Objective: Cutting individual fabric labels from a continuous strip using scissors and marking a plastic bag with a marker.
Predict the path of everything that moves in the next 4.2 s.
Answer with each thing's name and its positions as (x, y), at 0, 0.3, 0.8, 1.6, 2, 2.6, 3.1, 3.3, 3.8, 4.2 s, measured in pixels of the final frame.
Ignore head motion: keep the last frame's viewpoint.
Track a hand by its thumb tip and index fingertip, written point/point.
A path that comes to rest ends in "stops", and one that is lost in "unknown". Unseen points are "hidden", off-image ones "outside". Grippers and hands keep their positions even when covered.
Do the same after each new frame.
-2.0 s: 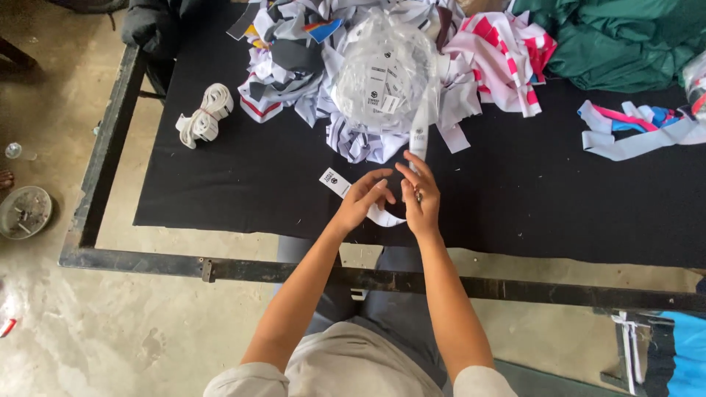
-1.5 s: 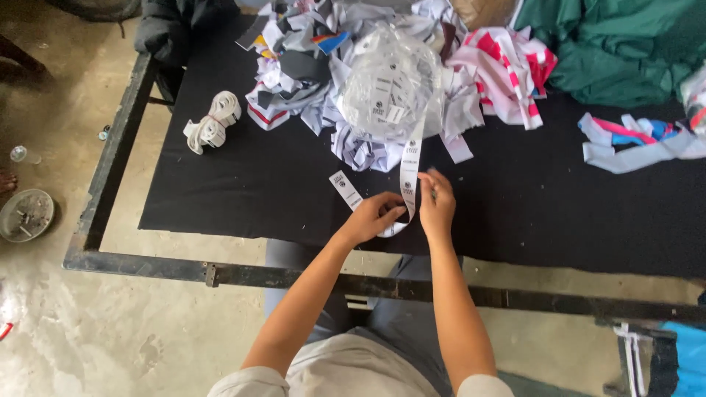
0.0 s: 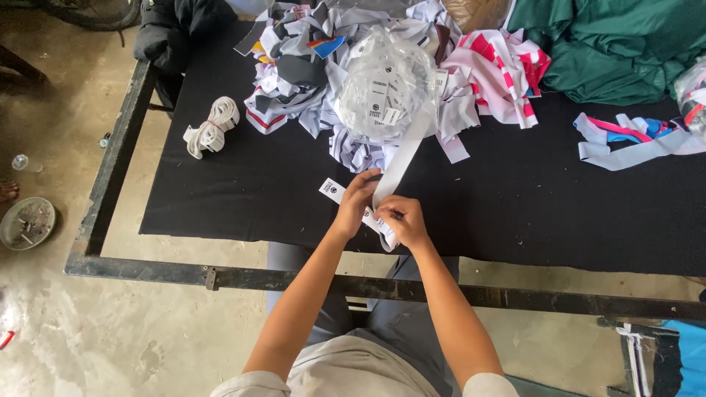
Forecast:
white printed label strip: (386, 190) (381, 185) (387, 189) (405, 185) (415, 191) (414, 173) (406, 175) (400, 177) (422, 179) (425, 175)
red and green thread scissors: (395, 214) (394, 212) (407, 201) (458, 194) (467, 197) (464, 195) (407, 203) (419, 199) (465, 195) (476, 196)
left hand: (369, 193)/(378, 172) (379, 190)/(372, 169) (384, 198)/(380, 176) (370, 189)/(371, 183) (386, 201)/(386, 185) (359, 179)/(361, 175) (377, 185)/(375, 183) (387, 194)/(387, 189) (392, 205)/(388, 181) (360, 179)/(359, 169)
right hand: (376, 210)/(376, 216) (374, 206)/(371, 210) (396, 189)/(386, 185) (453, 180)/(440, 181) (467, 181)/(454, 182) (463, 175)/(457, 168) (394, 194)/(383, 174) (413, 185)/(401, 168) (465, 177)/(456, 159) (479, 179)/(470, 161)

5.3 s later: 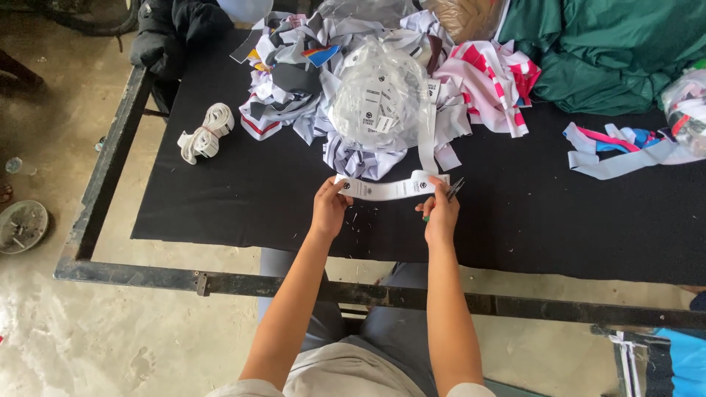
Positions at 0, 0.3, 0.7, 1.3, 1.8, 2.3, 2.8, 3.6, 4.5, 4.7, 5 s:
white printed label strip: (404, 189) (403, 187) (408, 197) (389, 189) (398, 189) (387, 194) (388, 198) (383, 192) stops
red and green thread scissors: (448, 194) (435, 195) (393, 209) (414, 198) (428, 200) (412, 200) (416, 203) (407, 201) stops
left hand: (343, 181)/(346, 182) (357, 187)/(355, 186) (363, 194)/(355, 191) (374, 205)/(368, 188) (377, 210)/(377, 192) (381, 206)/(378, 192) (382, 212)/(378, 187) (375, 202)/(373, 193) (380, 201)/(380, 194) stops
right hand: (439, 184)/(431, 178) (424, 186)/(418, 175) (376, 209)/(367, 193) (401, 191)/(393, 174) (418, 189)/(412, 169) (393, 196)/(381, 180) (400, 193)/(391, 180) (382, 203)/(383, 184) (384, 201)/(385, 196) stops

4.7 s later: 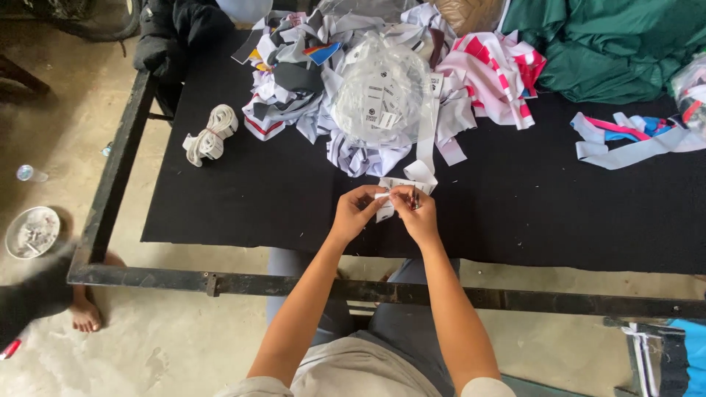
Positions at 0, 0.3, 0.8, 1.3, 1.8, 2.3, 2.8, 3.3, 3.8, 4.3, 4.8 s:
left hand: (387, 199)/(387, 192) (385, 199)/(385, 193) (384, 198)/(385, 194) (383, 199)/(385, 187) (369, 186)/(366, 173) (378, 195)/(373, 177) (385, 206)/(384, 186) stops
right hand: (391, 197)/(391, 193) (389, 197)/(389, 192) (390, 198)/(390, 191) (392, 196)/(392, 189) (399, 192)/(395, 185) (398, 188)/(402, 203) stops

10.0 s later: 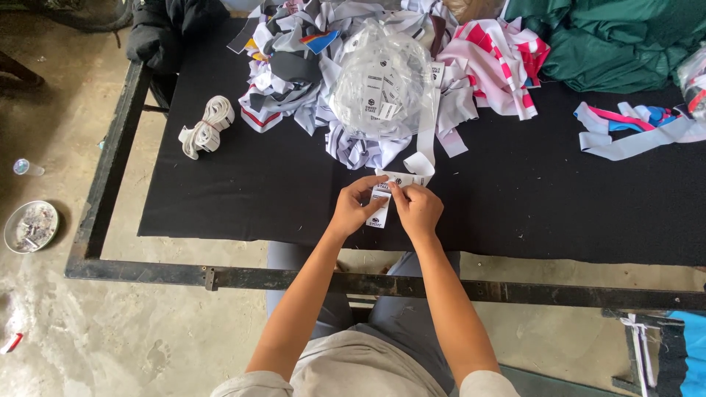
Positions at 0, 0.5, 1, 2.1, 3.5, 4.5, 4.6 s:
white printed label strip: (396, 180) (396, 180) (396, 180) (405, 182) (422, 182) (396, 179) (389, 184)
red and green thread scissors: hidden hidden (402, 186) (435, 185) (456, 184) (414, 202) (410, 202)
left hand: (385, 200)/(385, 179) (386, 200)/(386, 179) (385, 199)/(384, 176) (373, 205)/(382, 198) (383, 141)/(380, 139) (394, 181)/(390, 161) (374, 184)/(375, 172)
right hand: (389, 184)/(401, 202) (389, 185)/(400, 201) (412, 175)/(405, 194) (450, 174)/(426, 158) (470, 171)/(461, 165) (425, 179)/(401, 173) (397, 195)/(381, 187)

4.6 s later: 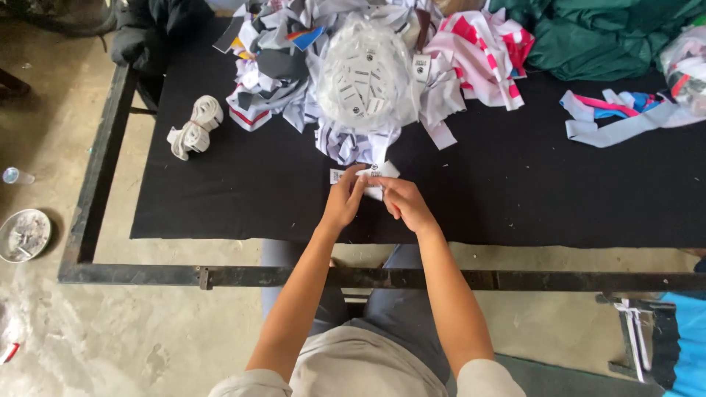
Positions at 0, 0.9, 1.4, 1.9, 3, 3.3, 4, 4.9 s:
white printed label strip: (378, 176) (375, 180) (372, 177) (367, 181) (369, 178) (374, 181) (397, 148) (395, 150)
red and green thread scissors: (400, 194) (372, 200) (374, 200) (373, 200) (376, 202) (391, 188) (442, 171) (394, 180)
left hand: (363, 176)/(365, 166) (370, 188)/(373, 180) (371, 189)/(371, 185) (371, 191)/(359, 180) (368, 183)/(363, 169) (379, 193)/(373, 168) (343, 170)/(339, 159) (367, 187)/(363, 164)
right hand: (387, 186)/(371, 180) (368, 203)/(371, 206) (366, 204)/(367, 204) (367, 204)/(370, 203) (364, 204)/(363, 196) (387, 194)/(385, 173) (457, 147)/(458, 130) (377, 184)/(372, 161)

